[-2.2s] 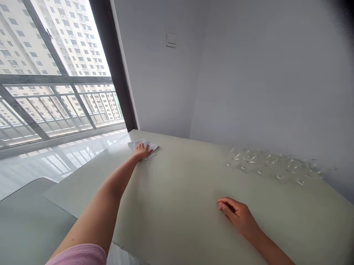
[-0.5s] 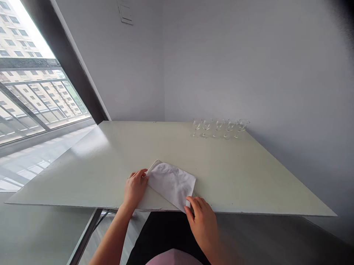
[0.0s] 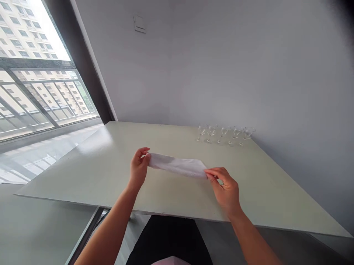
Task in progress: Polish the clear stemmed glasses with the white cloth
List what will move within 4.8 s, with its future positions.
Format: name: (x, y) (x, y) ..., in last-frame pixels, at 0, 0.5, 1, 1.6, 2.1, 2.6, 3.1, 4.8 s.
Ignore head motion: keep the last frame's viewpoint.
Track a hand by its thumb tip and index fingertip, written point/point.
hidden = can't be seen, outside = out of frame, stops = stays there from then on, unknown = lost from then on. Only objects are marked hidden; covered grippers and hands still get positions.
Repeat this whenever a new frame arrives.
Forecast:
white cloth: hidden hidden (183, 157) (165, 180) (85, 161) (187, 176) (220, 156) (249, 153)
clear stemmed glass: (201, 133) (201, 133) (201, 133) (201, 133) (201, 133) (201, 133) (201, 133) (130, 130)
left hand: (149, 155)/(150, 151) (152, 149)/(154, 146) (160, 153)/(162, 149) (189, 199)/(187, 178) (112, 162)/(105, 157) (176, 192)/(183, 184) (167, 160)/(169, 161) (136, 132)/(134, 132)
right hand: (209, 174)/(204, 171) (213, 164)/(210, 163) (214, 163)/(212, 157) (193, 202)/(184, 196) (198, 194)/(193, 194) (179, 188)/(173, 178) (206, 164)/(205, 155) (205, 139)/(205, 138)

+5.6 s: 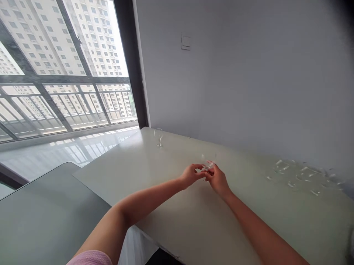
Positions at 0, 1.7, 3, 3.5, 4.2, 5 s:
clear stemmed glass: (208, 164) (152, 143) stops
clear stemmed glass: (278, 170) (279, 168) (141, 152) (145, 150) stops
clear stemmed glass: (301, 176) (301, 176) (301, 176) (307, 176) (258, 168) (160, 162)
right hand: (206, 172)/(207, 161) (265, 170)/(271, 169) (260, 183)/(262, 182) (289, 178)/(300, 178) (246, 173)/(248, 172) (271, 180)/(274, 176)

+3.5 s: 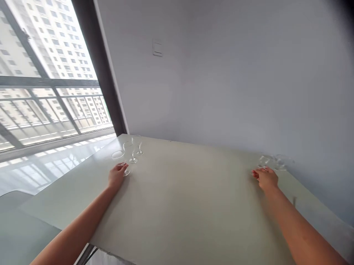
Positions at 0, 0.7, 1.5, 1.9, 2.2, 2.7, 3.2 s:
clear stemmed glass: (264, 163) (230, 163) (137, 173) (110, 179) (114, 173) stops
clear stemmed glass: (280, 163) (280, 163) (280, 163) (280, 163) (261, 164) (236, 165) (155, 195)
left hand: (128, 164)/(127, 165) (125, 168)/(123, 164) (147, 178)/(146, 177) (119, 179)/(120, 180) (122, 174)/(121, 175) (114, 182)/(112, 174) (159, 204)/(160, 197)
right hand: (254, 167)/(261, 165) (221, 169)/(222, 167) (240, 172)/(242, 168) unknown

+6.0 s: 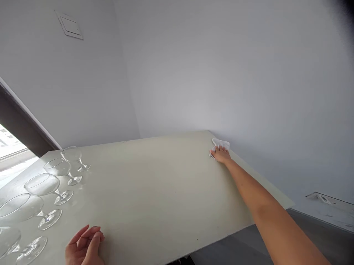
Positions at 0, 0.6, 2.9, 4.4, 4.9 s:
white cloth: (221, 147) (152, 186) (170, 184) (147, 184) (158, 182)
clear stemmed glass: (75, 158) (75, 158) (109, 155) (145, 165) (156, 166)
left hand: (101, 230)/(90, 227) (100, 235)/(87, 229) (115, 154)/(113, 155) (140, 168)/(138, 164) (149, 171)/(149, 164)
right hand: (211, 150)/(217, 147) (152, 208)/(150, 186) (171, 167)/(168, 173) (145, 178)/(140, 168) (153, 169)/(154, 170)

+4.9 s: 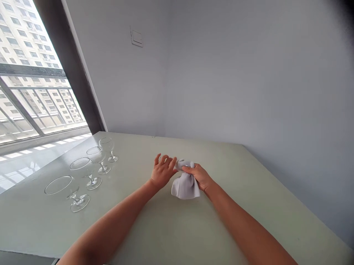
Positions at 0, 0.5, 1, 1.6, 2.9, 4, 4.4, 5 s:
white cloth: (185, 182) (192, 179) (196, 185) (200, 178) (201, 178) (210, 171) (191, 163) (186, 168)
clear stemmed glass: (183, 166) (184, 165) (182, 173) (188, 164) (189, 164) (199, 172) (185, 150) (175, 147)
left hand: (176, 168)/(177, 161) (179, 165)/(179, 164) (181, 172)/(173, 181) (183, 166)/(186, 163) (182, 169)/(183, 164) (192, 176)/(193, 169) (186, 159)/(187, 159) (166, 147)/(178, 151)
right hand: (183, 168)/(183, 169) (187, 173)/(186, 171) (193, 184)/(195, 185) (195, 175)/(195, 176) (196, 178)/(197, 177) (204, 153)/(214, 167) (193, 158)/(192, 144) (190, 163)/(182, 160)

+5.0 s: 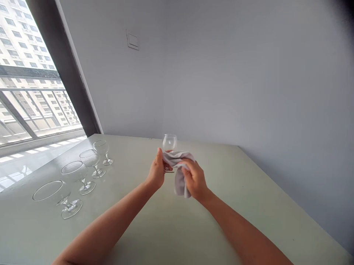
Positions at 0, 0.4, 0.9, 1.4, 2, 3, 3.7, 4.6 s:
white cloth: (180, 171) (176, 185) (180, 177) (178, 178) (172, 190) (177, 198) stops
clear stemmed glass: (170, 149) (174, 153) (163, 156) (164, 156) (153, 143) (215, 152) hidden (238, 153)
left hand: (161, 149)/(173, 153) (176, 161)/(178, 157) (173, 158)/(169, 154) (171, 157)/(173, 161) (167, 154)/(161, 153) (180, 181)/(180, 173) (178, 181)/(181, 177) unknown
right hand: (184, 166)/(177, 162) (175, 168)/(170, 164) (180, 163)/(175, 164) (178, 168)/(176, 165) (171, 172)/(167, 176) (209, 158)/(209, 162) unknown

